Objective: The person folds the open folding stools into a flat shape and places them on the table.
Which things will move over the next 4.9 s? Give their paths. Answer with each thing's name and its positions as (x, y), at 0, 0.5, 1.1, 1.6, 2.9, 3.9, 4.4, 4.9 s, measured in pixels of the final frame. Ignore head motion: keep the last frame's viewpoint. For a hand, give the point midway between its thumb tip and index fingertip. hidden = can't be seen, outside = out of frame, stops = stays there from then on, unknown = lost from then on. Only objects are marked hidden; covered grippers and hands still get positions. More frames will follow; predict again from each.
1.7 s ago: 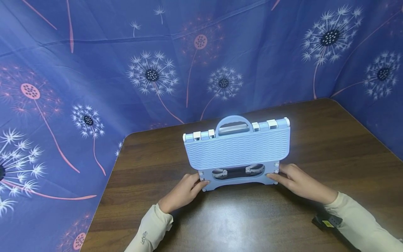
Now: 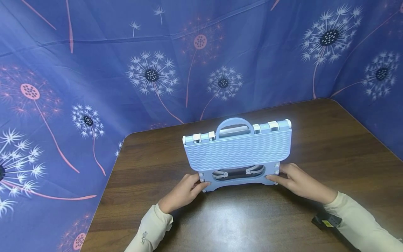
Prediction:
right hand: (270, 172) (270, 171) (271, 172) (270, 172) (271, 173) (271, 173) (271, 173) (276, 180)

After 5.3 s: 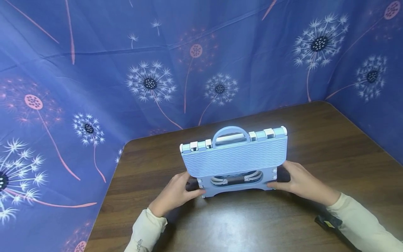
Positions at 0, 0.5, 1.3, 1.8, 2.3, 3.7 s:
left hand: (208, 179) (210, 187) (211, 186) (210, 187) (211, 189) (206, 177)
right hand: (272, 171) (272, 173) (272, 176) (273, 177) (273, 177) (272, 180)

